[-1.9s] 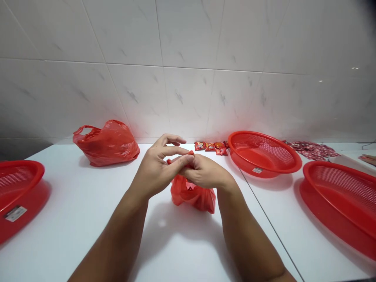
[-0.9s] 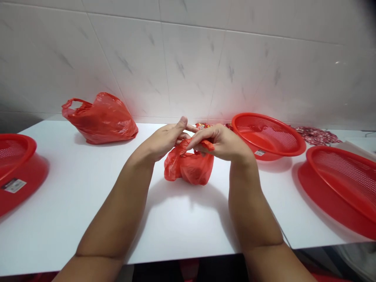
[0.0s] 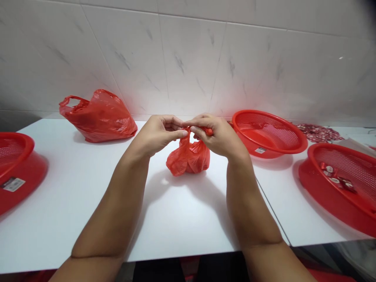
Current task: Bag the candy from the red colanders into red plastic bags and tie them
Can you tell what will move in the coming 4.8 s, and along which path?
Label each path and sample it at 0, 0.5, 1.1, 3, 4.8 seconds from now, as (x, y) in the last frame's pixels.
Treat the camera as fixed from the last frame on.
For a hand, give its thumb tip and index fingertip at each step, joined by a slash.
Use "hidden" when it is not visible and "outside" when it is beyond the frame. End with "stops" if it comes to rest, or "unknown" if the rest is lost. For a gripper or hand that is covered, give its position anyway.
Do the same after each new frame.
small red plastic bag: (189, 157) (192, 149) (191, 162) hidden hidden
large stuffed red plastic bag: (101, 118) (101, 118) (101, 118) (102, 123) (188, 142)
left hand: (190, 134)/(189, 132) (165, 130)/(162, 130) (209, 156)/(202, 113) (131, 134)/(127, 133) (190, 170)/(193, 162)
right hand: (191, 129)/(185, 132) (221, 128)/(225, 143) (191, 113)/(203, 138) (220, 145)/(214, 137) unknown

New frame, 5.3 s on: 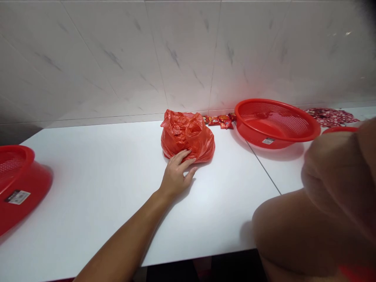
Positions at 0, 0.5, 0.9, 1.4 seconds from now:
left hand: (194, 168)/(196, 159) (193, 169)/(196, 161) (190, 168)/(192, 162) (188, 165)/(187, 167)

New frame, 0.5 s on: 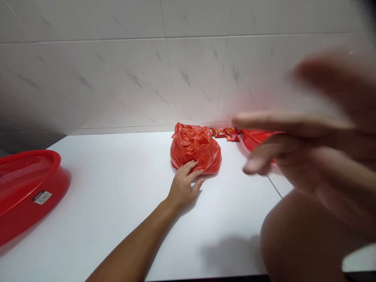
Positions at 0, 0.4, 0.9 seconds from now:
left hand: (201, 179)/(204, 171) (198, 178)/(200, 172) (196, 175)/(195, 176)
right hand: (268, 134)/(259, 110) (203, 157)/(201, 159) (206, 161)/(203, 155)

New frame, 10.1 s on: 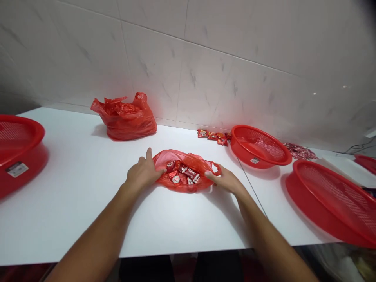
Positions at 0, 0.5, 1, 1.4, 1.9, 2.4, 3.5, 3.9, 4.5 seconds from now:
small red plastic bag: (184, 172) (191, 150) (207, 149) (211, 144) (212, 169) (212, 162) (210, 153) (200, 171) (195, 153)
left hand: (165, 169)/(150, 151) (158, 149)/(155, 144) (173, 146)/(168, 143) (177, 104)/(172, 104) (212, 134)/(210, 131) (205, 144)/(203, 142) (213, 140)/(217, 132) (186, 146)/(182, 150) (204, 134)/(201, 138)
right hand: (208, 175)/(213, 172) (222, 132)/(221, 137) (234, 125)/(229, 135) (262, 116)/(254, 132) (192, 150)/(192, 148) (212, 123)/(201, 139) (213, 132)/(212, 136) (208, 148)/(221, 150) (194, 155)/(201, 158)

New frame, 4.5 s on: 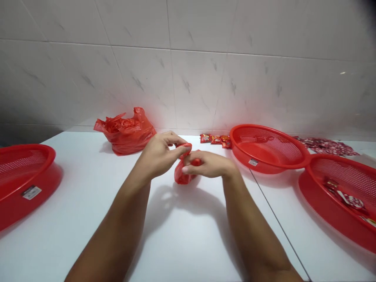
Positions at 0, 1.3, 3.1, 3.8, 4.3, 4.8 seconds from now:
small red plastic bag: hidden hidden (188, 190) (192, 167) (188, 164) (192, 170)
left hand: (191, 148)/(190, 150) (93, 202)/(91, 192) unknown
right hand: (184, 171)/(192, 174) (212, 177)/(207, 167) (193, 173)/(192, 141) (202, 156)/(209, 147) (218, 164)/(228, 162) (203, 135)/(201, 152)

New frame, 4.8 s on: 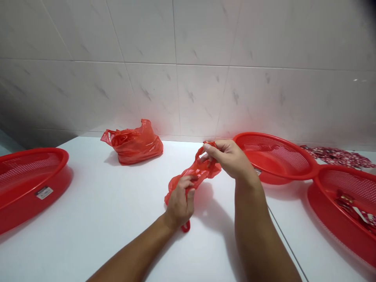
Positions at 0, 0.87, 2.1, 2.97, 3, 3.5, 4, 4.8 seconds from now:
small red plastic bag: (193, 177) (190, 197) (203, 188) (207, 198) (206, 198) (208, 199) (207, 203) (189, 190)
red plastic colander: (347, 208) (347, 208) (347, 208) (347, 208) (347, 208) outside outside (196, 146)
left hand: (193, 190)/(196, 186) (191, 205)/(192, 186) (198, 201)/(194, 182) (186, 213)/(195, 186) (185, 213)/(195, 187) (183, 210)/(193, 188) (183, 215)/(194, 191) (169, 201)/(178, 180)
right hand: (203, 144)/(201, 160) (192, 194)/(190, 195) (199, 201)/(199, 197) (224, 202)/(222, 186) (227, 198)/(225, 189) outside outside (221, 173)/(218, 172)

